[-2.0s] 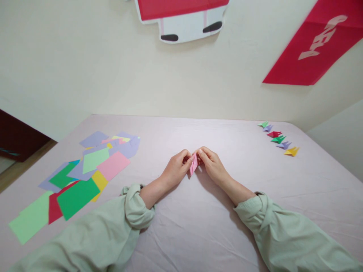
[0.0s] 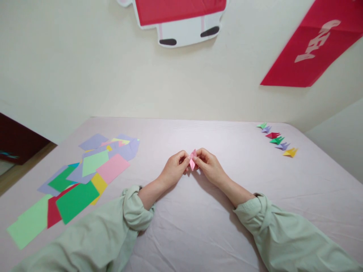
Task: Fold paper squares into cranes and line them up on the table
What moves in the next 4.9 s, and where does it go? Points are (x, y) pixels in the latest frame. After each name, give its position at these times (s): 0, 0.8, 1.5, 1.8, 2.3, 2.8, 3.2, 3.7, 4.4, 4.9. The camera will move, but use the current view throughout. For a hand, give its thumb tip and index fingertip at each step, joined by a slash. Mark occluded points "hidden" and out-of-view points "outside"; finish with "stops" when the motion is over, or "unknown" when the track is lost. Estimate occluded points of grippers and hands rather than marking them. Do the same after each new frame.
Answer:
pink paper crane: (193, 159) (194, 159) (193, 157) (193, 155) (194, 156) (194, 156) (193, 153) (194, 155) (189, 152) (191, 156)
left hand: (193, 156)/(190, 164) (195, 157)/(191, 164) (196, 159)/(190, 165) (196, 159)/(190, 167) (199, 162)/(192, 171) (198, 163)/(194, 170) (196, 159)/(189, 163) (196, 161)/(188, 167) (191, 156)/(186, 160) (194, 162)/(190, 163)
right hand: (192, 156)/(194, 159) (193, 154)/(195, 159) (193, 154)/(196, 158) (192, 153)/(196, 158) (195, 148)/(199, 158) (194, 152)/(199, 161) (197, 149)/(198, 162) (194, 153)/(196, 157) (195, 153)/(198, 158) (192, 157)/(194, 160)

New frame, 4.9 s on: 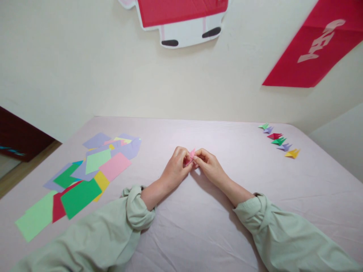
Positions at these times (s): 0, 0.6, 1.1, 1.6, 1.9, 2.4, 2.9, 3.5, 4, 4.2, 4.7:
left hand: (194, 162)/(191, 163) (192, 156)/(191, 162) (192, 158)/(192, 160) (193, 157)/(189, 158) (188, 162)/(191, 159) (193, 163)/(195, 158) (191, 163)/(193, 157) (189, 162)/(191, 158) (186, 161)/(189, 158) (189, 158)/(187, 158) (190, 157)/(190, 159)
right hand: (193, 157)/(194, 160) (195, 155)/(196, 159) (194, 157)/(195, 158) (191, 159)/(193, 162) (194, 157)/(196, 160) (196, 154)/(198, 156) (196, 154)/(198, 156) (196, 155)/(197, 157) (194, 154)/(195, 158) (193, 156)/(193, 147) (193, 157)/(194, 159)

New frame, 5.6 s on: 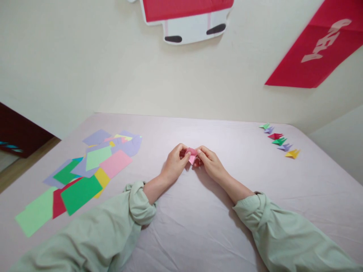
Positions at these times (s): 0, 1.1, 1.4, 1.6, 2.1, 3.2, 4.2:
pink paper crane: (192, 156) (193, 157) (193, 159) (193, 160) (192, 160) (190, 164) (195, 156)
right hand: (197, 150)/(195, 157) (195, 151)/(196, 159) (194, 153)/(195, 159) (193, 153)/(194, 159) (193, 153)/(196, 159) (191, 155)/(195, 161) (198, 151)/(200, 157)

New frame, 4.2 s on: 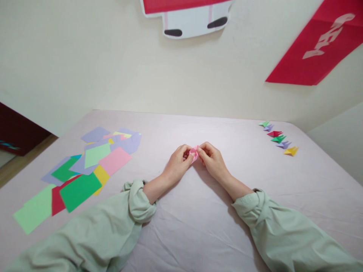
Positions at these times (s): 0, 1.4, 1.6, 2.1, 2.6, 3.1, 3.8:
left hand: (194, 154)/(195, 155) (193, 150)/(190, 154) (193, 151)/(191, 156) (192, 152)/(192, 155) (190, 148)/(188, 155) (189, 148)/(189, 149) (193, 153)/(194, 155)

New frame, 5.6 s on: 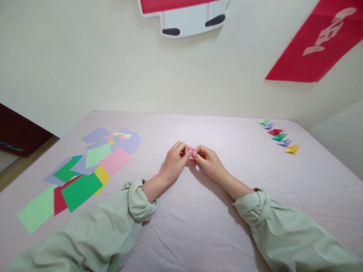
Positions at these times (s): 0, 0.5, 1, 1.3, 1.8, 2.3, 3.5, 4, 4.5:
left hand: (192, 150)/(192, 153) (186, 158)/(199, 149) (191, 154)/(193, 154) (192, 154)/(193, 152) (192, 152)/(191, 154) (190, 152)/(188, 153) (190, 153)/(189, 144) stops
right hand: (191, 152)/(195, 158) (197, 151)/(199, 156) (197, 153)/(197, 148) (195, 155)/(194, 155) (195, 153)/(198, 156) (197, 155)/(198, 154) (196, 154)/(194, 155) stops

